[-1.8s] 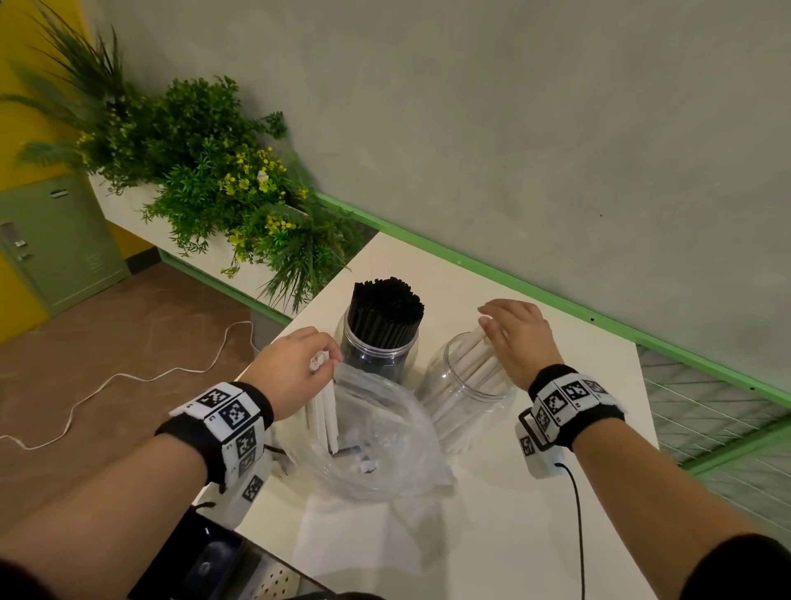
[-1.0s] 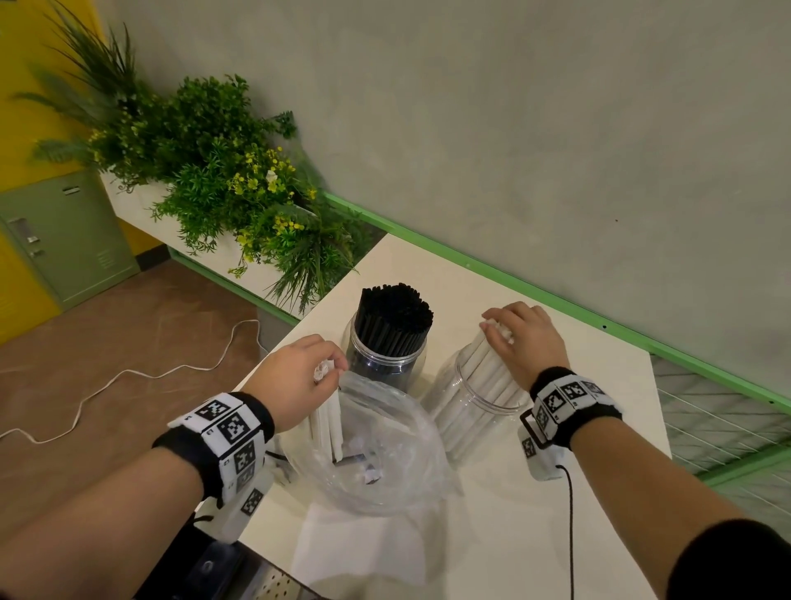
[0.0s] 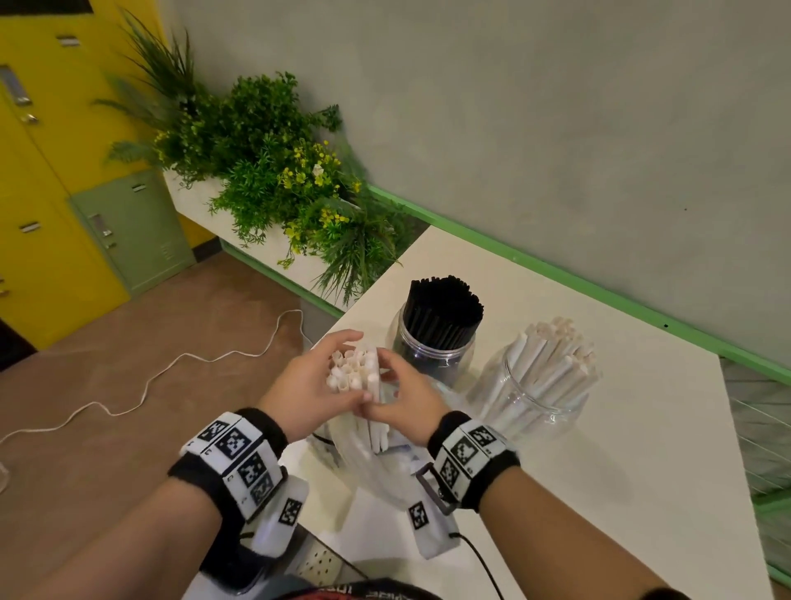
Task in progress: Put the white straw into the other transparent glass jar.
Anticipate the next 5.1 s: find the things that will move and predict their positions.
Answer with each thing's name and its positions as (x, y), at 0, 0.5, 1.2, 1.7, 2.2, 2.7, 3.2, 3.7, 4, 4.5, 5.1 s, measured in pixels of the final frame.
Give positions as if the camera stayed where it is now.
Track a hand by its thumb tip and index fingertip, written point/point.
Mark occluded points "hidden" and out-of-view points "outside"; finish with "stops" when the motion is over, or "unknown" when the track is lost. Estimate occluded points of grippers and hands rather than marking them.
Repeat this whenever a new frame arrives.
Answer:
bunch of white straws: (368, 390) (388, 401) (446, 419) (654, 332) (639, 329) (635, 323) (631, 318) (622, 323) (581, 346) (554, 370) (527, 373)
bunch of white straws: (350, 375) (349, 394) (394, 404) (405, 419) stops
left hand: (369, 399)/(368, 339) (364, 379)/(371, 365) (408, 388)/(424, 389) (420, 384)/(431, 384) (415, 386)/(427, 388) (417, 382)/(428, 382) (420, 379)/(431, 380) (418, 378)/(427, 379) (420, 381)/(431, 382) stops
right hand: (353, 408)/(363, 354) (362, 382)/(369, 372) (457, 375)/(469, 341) (698, 287)/(774, 257) (680, 282)/(732, 249) (672, 277)/(720, 242) (670, 272)/(716, 236) (657, 281)/(701, 245) (594, 298)/(620, 266) (570, 331)/(584, 309) (584, 370)/(575, 335)

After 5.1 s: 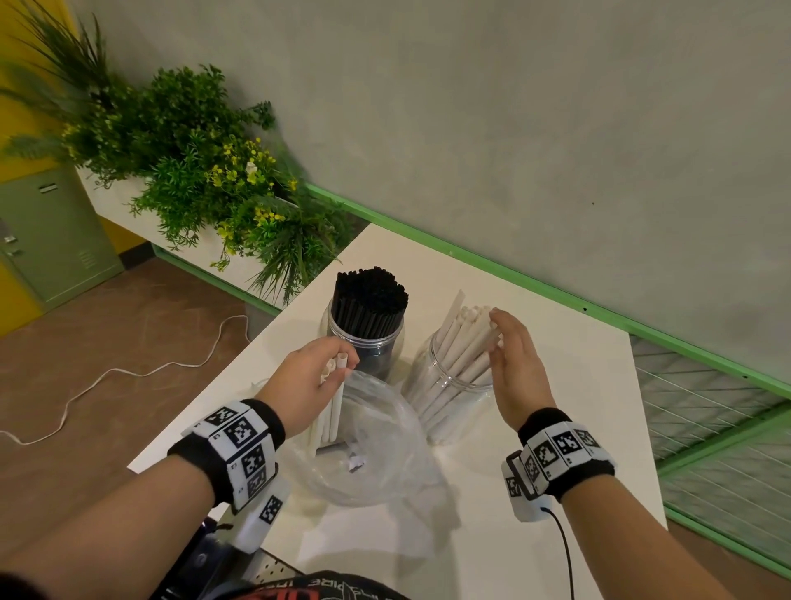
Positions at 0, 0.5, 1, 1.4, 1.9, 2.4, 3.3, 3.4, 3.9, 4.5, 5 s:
bunch of white straws: (331, 402) (329, 404) (326, 403) (326, 400) (324, 399) (323, 395) (319, 398) (319, 399) (315, 395) (288, 393) (292, 395)
left hand: (347, 366)/(356, 364) (347, 367)/(356, 365) (344, 365)/(352, 364) (341, 364)/(352, 362) (341, 363)/(348, 362) (339, 361)/(346, 360) (334, 362)/(341, 362) (334, 363)/(342, 363) (330, 363)/(337, 354) (305, 396)/(303, 348) (297, 411)/(292, 365)
right hand: (499, 348)/(491, 316) (472, 338)/(474, 309) (462, 328)/(454, 299) (458, 327)/(458, 323) (458, 357)/(483, 301) (447, 324)/(458, 305) (450, 317)/(445, 305) (452, 313)/(447, 303) (405, 335)/(405, 306) (293, 431)/(310, 364) (274, 413)/(279, 385)

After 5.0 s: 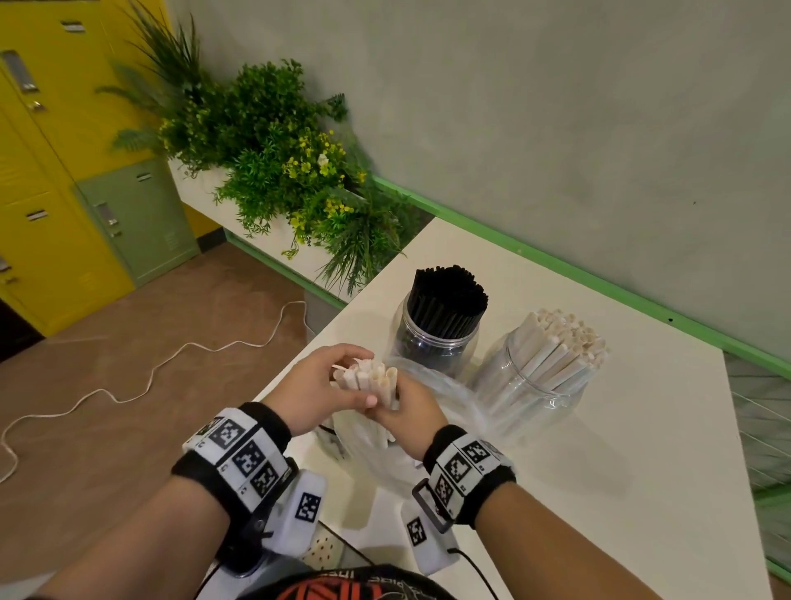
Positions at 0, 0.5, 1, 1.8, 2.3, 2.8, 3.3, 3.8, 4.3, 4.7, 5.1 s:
bunch of white straws: (373, 390) (410, 385) (496, 359) (626, 313) (592, 319) (569, 346) (572, 325) (567, 353) stops
left hand: (381, 407)/(375, 360) (378, 376)/(381, 342) (457, 435)/(457, 401) (496, 388)/(527, 364) (498, 384)/(526, 364) (566, 352)/(522, 307) (598, 345)/(553, 310) (557, 343)/(567, 287) (544, 358)/(554, 341) (530, 356)/(534, 315) (535, 343)/(528, 319)
right hand: (355, 405)/(359, 378) (389, 382)/(392, 368) (489, 332)/(495, 309) (628, 275)/(636, 267) (580, 287)/(590, 284) (570, 368)/(614, 334) (545, 361)/(592, 335) (560, 366)/(617, 331) (576, 369)/(578, 327) (530, 359)/(604, 319) (549, 367)/(610, 325)

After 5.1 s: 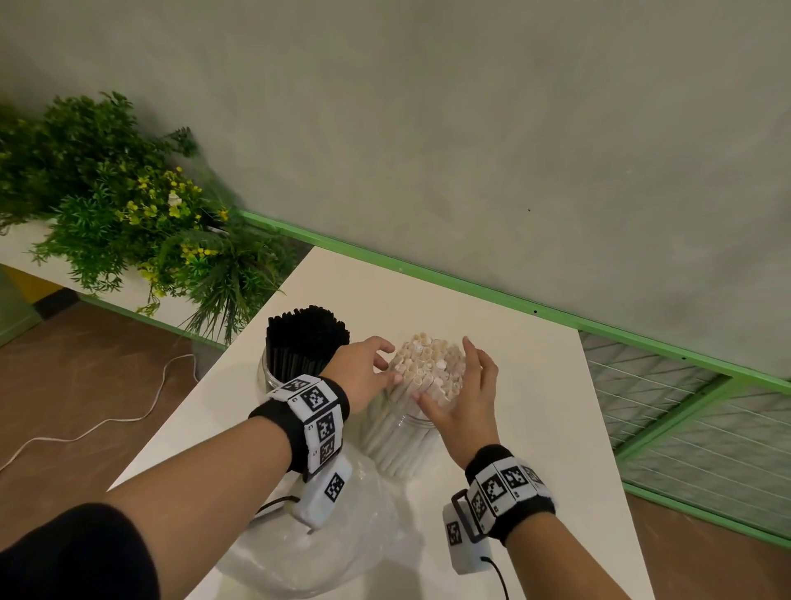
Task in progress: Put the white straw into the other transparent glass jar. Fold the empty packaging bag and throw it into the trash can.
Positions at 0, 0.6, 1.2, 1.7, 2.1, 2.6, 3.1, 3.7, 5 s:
clear plastic packaging bag: (319, 542) (319, 542) (319, 542) (294, 504) (298, 488) (309, 483) (310, 467) (289, 495) (377, 417)
left hand: (400, 372)/(393, 348) (408, 353)/(395, 377) (377, 372)/(382, 348) (218, 468)/(207, 464) (166, 457)/(162, 462) (152, 479)/(169, 488) (178, 426)/(200, 449) (272, 460)/(287, 390) (212, 308)/(224, 304)
right hand: (418, 393)/(464, 340) (429, 375)/(442, 339) (425, 403)/(427, 366) (375, 509)/(381, 494) (437, 483)/(431, 484) (435, 464)/(422, 452) (441, 430)/(430, 406) (289, 396)/(304, 374) (524, 324)/(518, 335)

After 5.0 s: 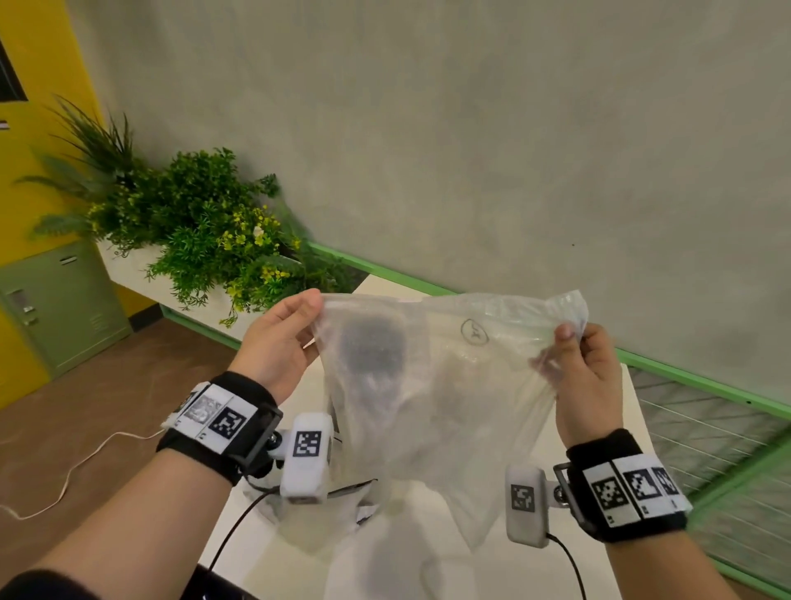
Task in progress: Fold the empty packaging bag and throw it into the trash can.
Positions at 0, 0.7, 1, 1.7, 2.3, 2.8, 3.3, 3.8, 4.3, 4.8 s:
clear plastic packaging bag: (439, 390) (402, 375) (425, 391) (407, 313) (424, 356) (411, 373) (410, 379) (417, 381) (416, 388) (405, 406)
left hand: (318, 297)/(325, 296) (266, 287)/(269, 292) (286, 282)/(291, 284) (260, 269)/(296, 263) (341, 377)/(329, 364) (304, 431)/(306, 425) (314, 406)/(317, 412) (304, 429)/(309, 430) (338, 368)/(344, 377) (322, 396)/(319, 353)
right hand: (564, 323)/(559, 333) (636, 317)/(630, 322) (564, 330)/(506, 331) (440, 439)/(453, 397) (472, 408)/(461, 417) (489, 437)/(475, 448) (485, 452)/(479, 457) (499, 457)/(498, 456) (491, 418)/(516, 377) (483, 444)/(488, 381)

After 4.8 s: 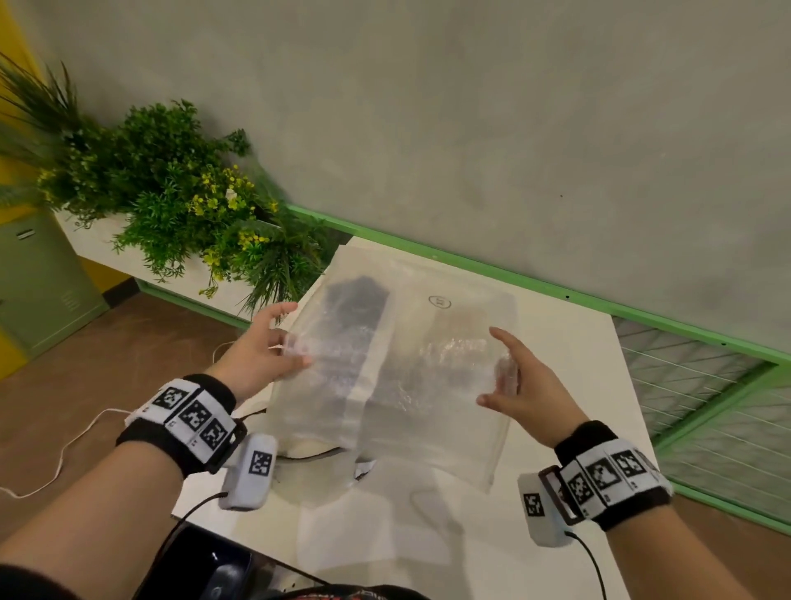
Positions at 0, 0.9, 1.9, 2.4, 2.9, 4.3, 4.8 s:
clear plastic packaging bag: (398, 365) (436, 336) (401, 372) (405, 377) (386, 389) hidden hidden
left hand: (312, 361)/(306, 318) (390, 344)/(414, 338) (368, 334)/(376, 333) (384, 361)/(390, 353) (379, 473)/(381, 434) unknown
right hand: (477, 398)/(480, 336) (389, 418)/(452, 310) (435, 377)/(421, 360) (418, 390)/(431, 394) (414, 379)/(417, 357) unknown

